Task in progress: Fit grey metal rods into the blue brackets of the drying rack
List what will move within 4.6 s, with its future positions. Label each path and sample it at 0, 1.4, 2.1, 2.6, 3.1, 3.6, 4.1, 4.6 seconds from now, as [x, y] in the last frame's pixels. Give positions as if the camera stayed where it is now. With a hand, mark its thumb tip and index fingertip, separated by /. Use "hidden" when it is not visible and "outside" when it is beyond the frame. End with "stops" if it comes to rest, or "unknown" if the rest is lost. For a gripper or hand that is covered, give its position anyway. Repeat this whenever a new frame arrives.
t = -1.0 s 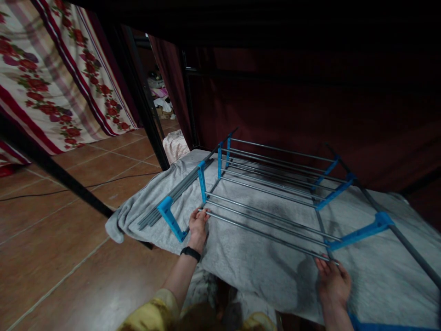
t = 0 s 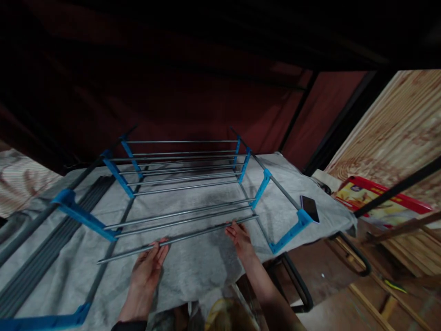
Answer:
grey metal rod: [193, 234] [202, 237] [202, 236] [198, 238] [197, 235] [155, 213] [224, 177] [206, 225]
left hand: [159, 247]/[157, 245] [175, 245]/[172, 244] [178, 243]/[177, 241] [181, 241]/[180, 239] [190, 236]/[188, 232] [182, 224]/[182, 213] [181, 226]/[188, 207] [186, 242]/[197, 227]
right hand: [233, 221]/[235, 225] [229, 231]/[232, 230] [230, 231]/[231, 232] [229, 233]/[230, 234] [229, 233]/[229, 232] [218, 237]/[215, 240] [226, 237]/[223, 235] [231, 240]/[228, 234]

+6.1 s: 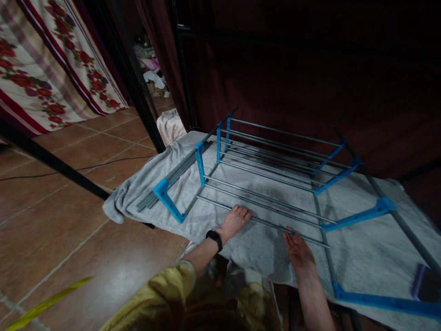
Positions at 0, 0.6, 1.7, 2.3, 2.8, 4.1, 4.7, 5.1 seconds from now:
grey metal rod: [260, 220] [262, 217] [257, 212] [257, 210] [254, 210] [257, 212] stops
left hand: [245, 218]/[252, 216] [220, 204]/[223, 203] [210, 192]/[201, 192] [211, 193]/[202, 189] unknown
right hand: [294, 234]/[295, 234] [297, 232]/[298, 232] [300, 228]/[300, 229] [302, 222]/[301, 228] [302, 221]/[300, 227] [298, 226]/[299, 228] stops

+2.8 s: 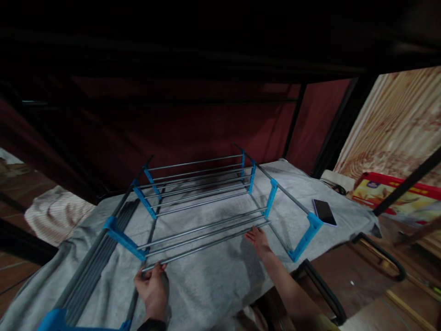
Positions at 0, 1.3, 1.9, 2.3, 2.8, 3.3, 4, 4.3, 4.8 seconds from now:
right hand: [251, 223]/[253, 229] [251, 229]/[253, 230] [252, 230]/[254, 230] [252, 229]/[254, 231] [253, 229]/[254, 231] [256, 222]/[257, 224] [256, 221]/[259, 224] [256, 225]/[258, 225] [261, 229]/[261, 226]

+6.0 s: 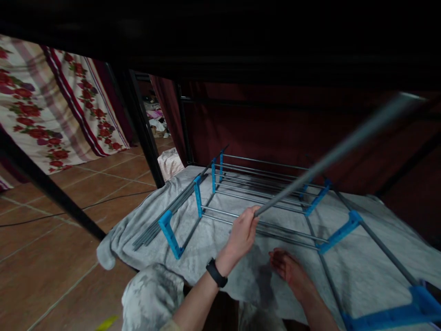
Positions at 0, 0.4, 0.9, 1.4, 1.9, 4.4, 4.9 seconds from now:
grey metal rod: [293, 187] [257, 238] [255, 242] [257, 244] [257, 243] [257, 220] [260, 215]
left hand: [257, 219]/[262, 212] [245, 239]/[251, 234] [242, 243]/[248, 240] [239, 242]/[242, 240] [232, 240]/[236, 239] [200, 212]/[198, 210] [201, 204]/[201, 201]
right hand: [279, 253]/[275, 251] [301, 256]/[299, 249] [301, 254]/[304, 256] [304, 256]/[305, 256] [302, 256]/[307, 259] [329, 225]/[327, 229] [327, 228]/[327, 230]

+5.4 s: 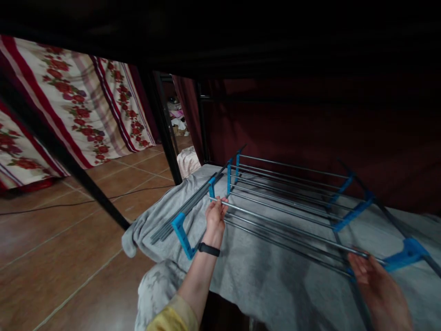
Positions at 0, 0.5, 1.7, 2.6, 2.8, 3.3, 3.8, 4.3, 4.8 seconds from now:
grey metal rod: [283, 226] [282, 225] [281, 225] [280, 225] [280, 226] [282, 227] [280, 225] [272, 220] [271, 218]
left hand: [221, 198]/[220, 201] [227, 197]/[227, 205] [216, 197]/[216, 193] [216, 201]/[218, 195] [216, 201]/[218, 195] [216, 202]/[215, 191] [226, 226]/[236, 209] [265, 218]/[272, 219] [265, 216]/[272, 216]
right hand: [366, 257]/[366, 257] [298, 236]/[295, 232] [245, 212]/[233, 204] [246, 212]/[234, 204] [244, 212]/[234, 204] [243, 212]/[234, 205] [247, 214]/[241, 208] [319, 243]/[315, 232] unknown

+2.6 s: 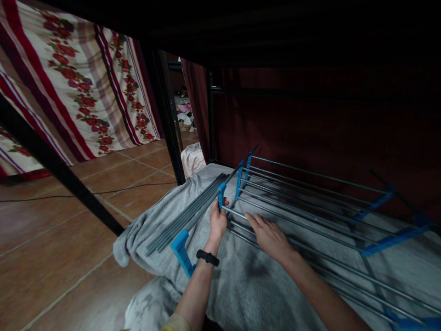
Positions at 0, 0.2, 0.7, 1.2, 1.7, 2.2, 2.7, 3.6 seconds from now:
grey metal rod: [301, 246] [301, 247] [304, 249] [304, 251] [297, 242] [295, 237] [298, 241] [298, 239]
left hand: [224, 210]/[227, 203] [224, 209]/[226, 202] [224, 210]/[223, 197] [238, 245]/[251, 226] [285, 237]/[292, 239] stops
right hand: [261, 228]/[245, 215] [259, 228]/[245, 215] [257, 227]/[245, 215] [263, 230]/[254, 220] [361, 282]/[352, 264] unknown

